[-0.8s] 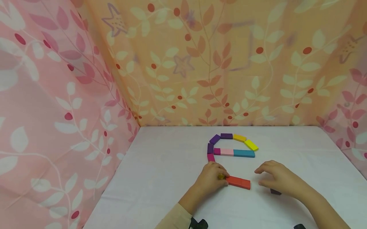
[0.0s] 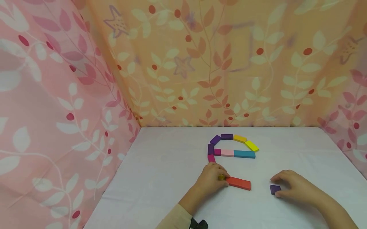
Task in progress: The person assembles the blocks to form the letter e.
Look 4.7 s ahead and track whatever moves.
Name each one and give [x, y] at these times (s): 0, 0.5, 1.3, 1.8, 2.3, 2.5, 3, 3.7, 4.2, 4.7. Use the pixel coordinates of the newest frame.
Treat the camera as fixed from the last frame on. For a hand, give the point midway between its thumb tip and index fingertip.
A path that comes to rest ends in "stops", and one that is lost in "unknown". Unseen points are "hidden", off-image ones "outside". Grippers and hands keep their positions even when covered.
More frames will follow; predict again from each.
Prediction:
small dark purple block: [275, 190] [275, 189] [263, 186] [256, 186] stops
left hand: [230, 182] [230, 182] [230, 182] [230, 182] [230, 182] [230, 182] [230, 182] [230, 182] [230, 182] [225, 175]
right hand: [274, 191] [274, 193] [262, 191] [255, 189] [253, 190] [253, 190] [253, 189] [253, 188] [252, 188] [253, 184]

